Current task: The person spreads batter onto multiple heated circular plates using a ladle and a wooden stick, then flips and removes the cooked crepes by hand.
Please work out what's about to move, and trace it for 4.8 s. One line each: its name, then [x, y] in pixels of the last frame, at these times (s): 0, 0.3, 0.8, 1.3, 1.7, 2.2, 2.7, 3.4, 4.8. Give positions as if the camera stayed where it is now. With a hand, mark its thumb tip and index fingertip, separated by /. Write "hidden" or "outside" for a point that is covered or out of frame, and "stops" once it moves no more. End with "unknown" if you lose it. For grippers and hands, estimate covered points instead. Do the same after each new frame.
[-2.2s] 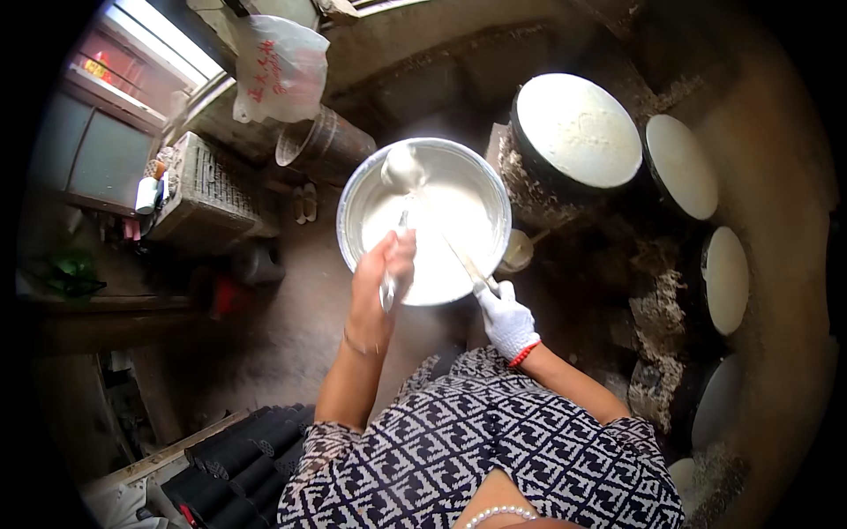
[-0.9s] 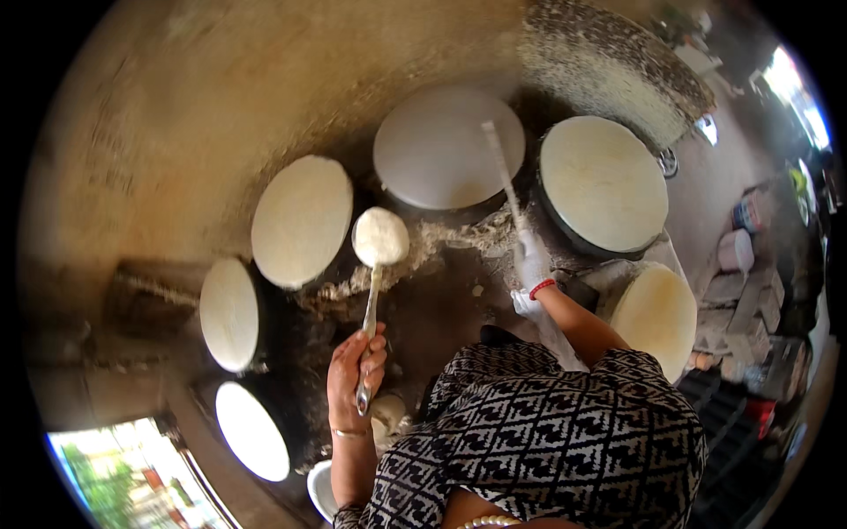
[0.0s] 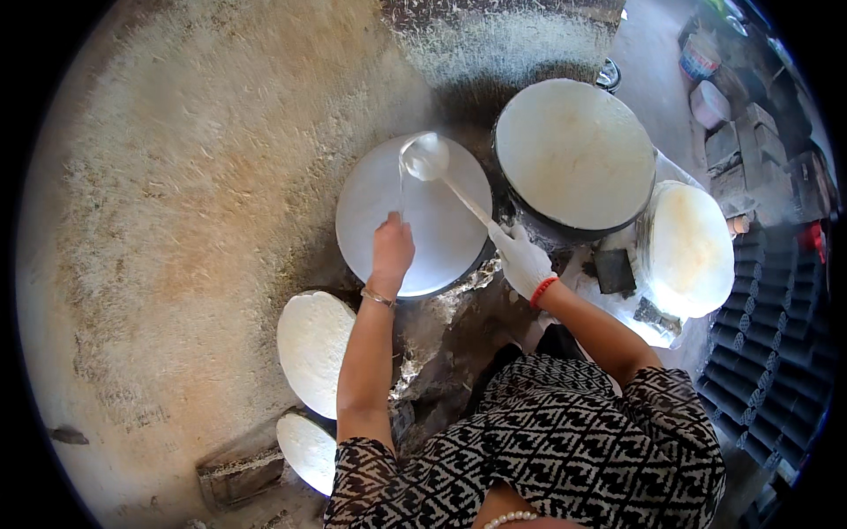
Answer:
metal ladle: [404, 183] [254, 160] [314, 237] [345, 320] [345, 332] [346, 362] [370, 380] [395, 393] [361, 438]
flat wooden spreading stick: [466, 201] [476, 184] [424, 195] [408, 191] [437, 215] [393, 190] [392, 228] [405, 241] [366, 276]
left hand: [401, 222]/[393, 221] [287, 204]/[295, 208] [312, 295]/[327, 284] [346, 370]/[359, 362] [354, 382]/[363, 374] [363, 405]/[371, 396] [397, 422]/[403, 411] [426, 429]/[431, 416] [377, 471]/[383, 463]
right hand: [502, 252]/[492, 230] [495, 257]/[497, 227] [442, 246]/[437, 217] [446, 241]/[435, 215] [450, 257]/[456, 241] [437, 220]/[431, 210] [457, 237]/[443, 234] [471, 230]/[463, 231] [385, 319]/[388, 324]

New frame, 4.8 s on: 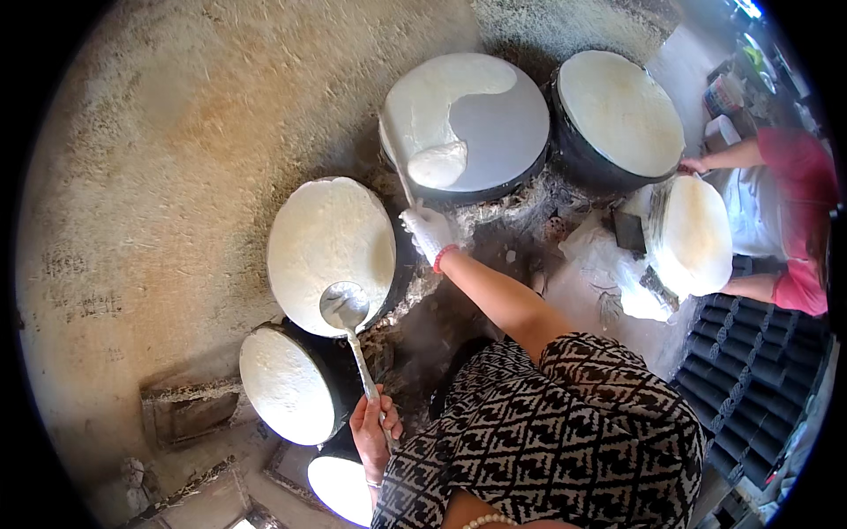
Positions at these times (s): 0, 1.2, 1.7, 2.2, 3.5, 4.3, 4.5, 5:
metal ladle: [357, 353] [401, 329] [442, 298] [461, 275] [423, 222] [421, 162] [450, 163] [463, 192]
flat wooden spreading stick: [398, 165] [498, 123] [493, 118] [488, 131] [513, 121] [494, 145] [467, 156] [484, 150]
left hand: [372, 399]/[381, 388] [416, 381]/[424, 368] [462, 356]/[468, 342] [490, 337]/[495, 324] [435, 275]/[444, 271] [438, 186]/[442, 198] [447, 186]/[459, 193] [471, 262]/[491, 247]
right hand: [409, 215]/[408, 223] [525, 175]/[521, 164] [535, 162]/[526, 148] [538, 158]/[537, 148] [527, 155]/[527, 157] [514, 206]/[513, 185] [494, 221]/[488, 203] [544, 178]/[533, 161]

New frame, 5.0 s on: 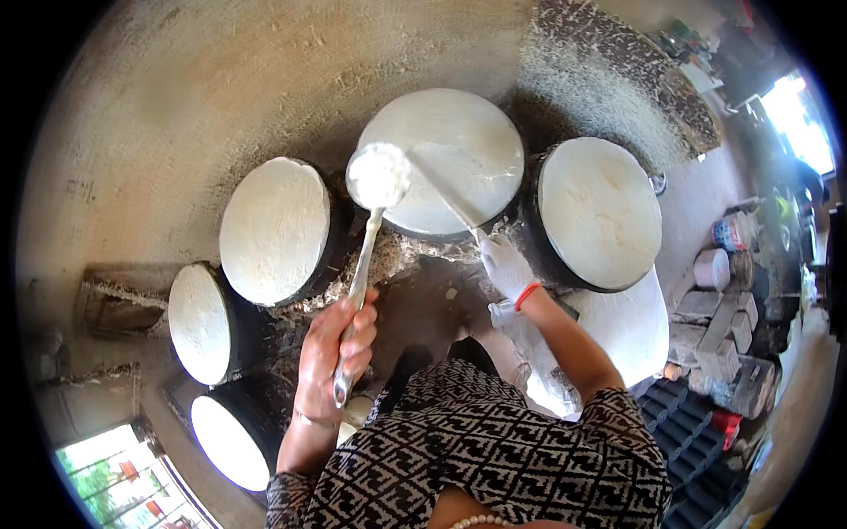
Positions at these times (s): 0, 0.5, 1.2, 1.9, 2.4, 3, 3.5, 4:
metal ladle: [369, 238] [368, 375] [366, 410] [432, 388] [469, 375] [481, 375] [461, 383] [385, 480]
flat wooden spreading stick: [445, 196] [500, 118] [360, 371] [429, 416] [463, 409] [473, 422] [452, 437] [382, 493]
thin round browned crepe: [600, 212] [600, 212] [600, 212] [600, 212] [612, 191] [665, 296] [606, 319] [611, 329]
left hand: [347, 301]/[372, 296] [381, 397]/[388, 401] [377, 432]/[387, 431] [430, 433]/[441, 422] [474, 426]/[476, 413] [476, 436]/[480, 415] [448, 454]/[464, 438] [415, 490]/[421, 485]
right hand: [489, 244]/[487, 224] [499, 176]/[498, 154] [414, 403]/[412, 373] [583, 313]/[589, 298] [622, 226]/[611, 213] [684, 351]/[683, 343] [632, 357]/[640, 359] [447, 490]/[425, 475]

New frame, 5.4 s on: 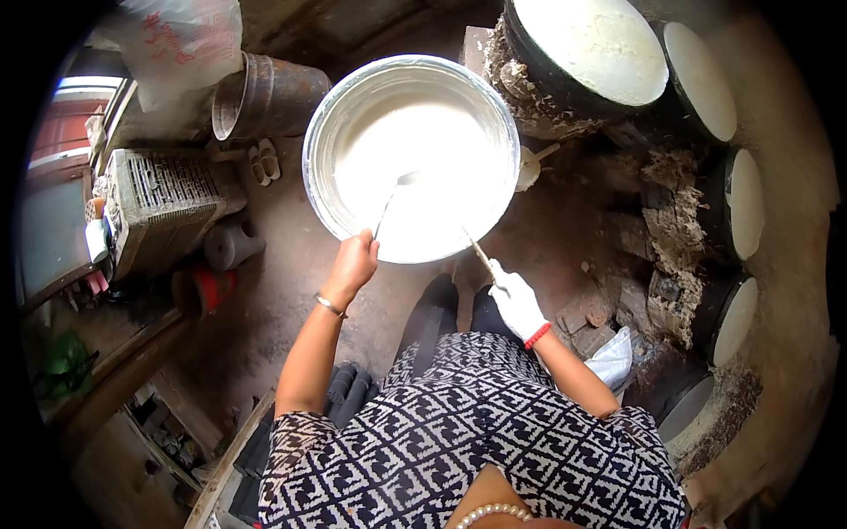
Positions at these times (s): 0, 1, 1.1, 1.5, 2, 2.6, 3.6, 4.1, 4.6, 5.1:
metal ladle: [385, 212] [270, 209] [375, 190] [371, 200] [557, 222] [694, 414] [689, 426] [724, 425] [752, 424] [730, 384]
flat wooden spreading stick: [476, 249] [454, 124] [468, 180] [549, 246] [651, 255] [634, 448] [667, 439] [679, 429] [672, 432] [693, 410]
left hand: [376, 239]/[368, 241] [302, 312]/[322, 285] [360, 270]/[386, 255] [382, 241]/[392, 240] [524, 253]/[526, 262] [698, 405]/[689, 410] [691, 416]/[693, 410] [728, 414]/[723, 413] [740, 415]/[738, 416] [735, 376]/[728, 374]
right hand: [495, 286]/[492, 270] [515, 243]/[509, 236] [507, 264]/[500, 252] [552, 295]/[555, 288] [612, 326]/[617, 320] [611, 443]/[615, 441] [650, 434]/[653, 436] [668, 418]/[668, 427] [667, 417]/[667, 421] [674, 411]/[680, 412]

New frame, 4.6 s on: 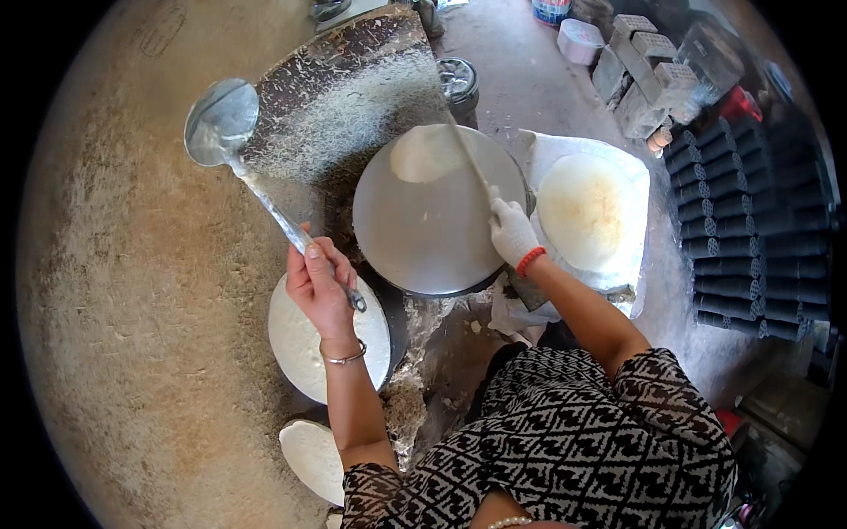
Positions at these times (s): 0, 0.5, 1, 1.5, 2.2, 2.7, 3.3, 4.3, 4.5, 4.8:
metal ladle: [258, 192] [359, 297] [424, 383] [462, 420] [483, 428] [478, 426] [458, 457] [449, 444] [462, 440] [493, 429]
flat wooden spreading stick: [472, 161] [423, 199] [438, 157] [397, 174] [404, 192] [469, 218] [381, 269] [471, 262] [495, 220] [490, 220]
left hand: [319, 245]/[319, 226] [366, 345]/[377, 335] [442, 428]/[446, 419] [480, 447]/[487, 441] [502, 446]/[510, 440] [492, 446]/[501, 441] [468, 476]/[476, 471] [459, 468]/[466, 460] [474, 463]/[480, 455] [509, 449]/[514, 442]
right hand: [490, 220]/[484, 199] [475, 233]/[456, 214] [482, 211]/[465, 190] [465, 189]/[447, 182] [483, 198]/[466, 198] [535, 198]/[516, 202] [408, 318]/[411, 326] [509, 304]/[501, 281] [533, 267]/[528, 241] [542, 245]/[530, 228]

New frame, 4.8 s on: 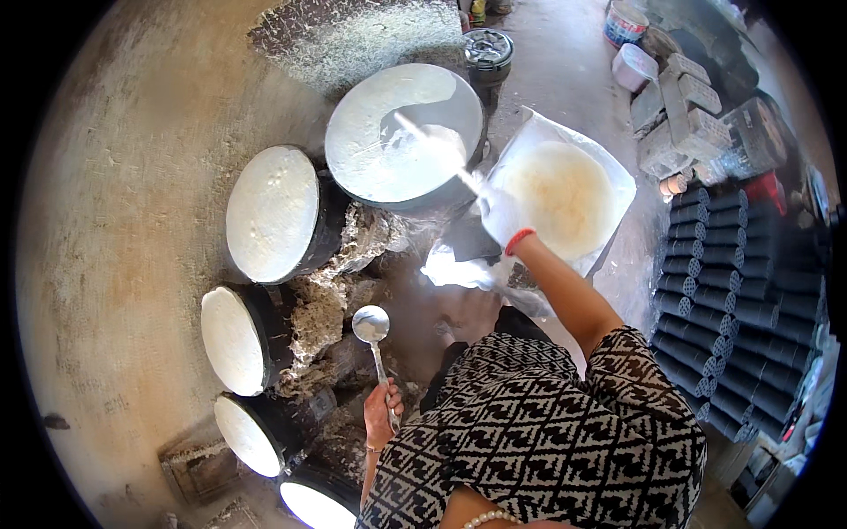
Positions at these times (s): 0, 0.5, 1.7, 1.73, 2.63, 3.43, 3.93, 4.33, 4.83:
metal ladle: [377, 357] [407, 343] [390, 331] [389, 332] [330, 320] [373, 184] [325, 218] [389, 378] [411, 440]
flat wooden spreading stick: [439, 152] [444, 104] [431, 105] [428, 108] [400, 131] [401, 169] [418, 152] [393, 208] [422, 140]
left hand: [384, 383]/[393, 380] [416, 374]/[424, 371] [394, 366]/[406, 363] [393, 365]/[405, 363] [339, 360]/[350, 354] [382, 201]/[393, 206] [328, 275]/[349, 254] [401, 400]/[412, 398] [425, 445]/[434, 446]
right hand: [481, 194]/[475, 173] [483, 132]/[481, 131] [476, 130]/[466, 127] [473, 136]/[461, 129] [449, 159]/[437, 151] [432, 230]/[426, 201] [469, 187]/[456, 177] [444, 180]/[435, 174] [464, 166]/[447, 150]

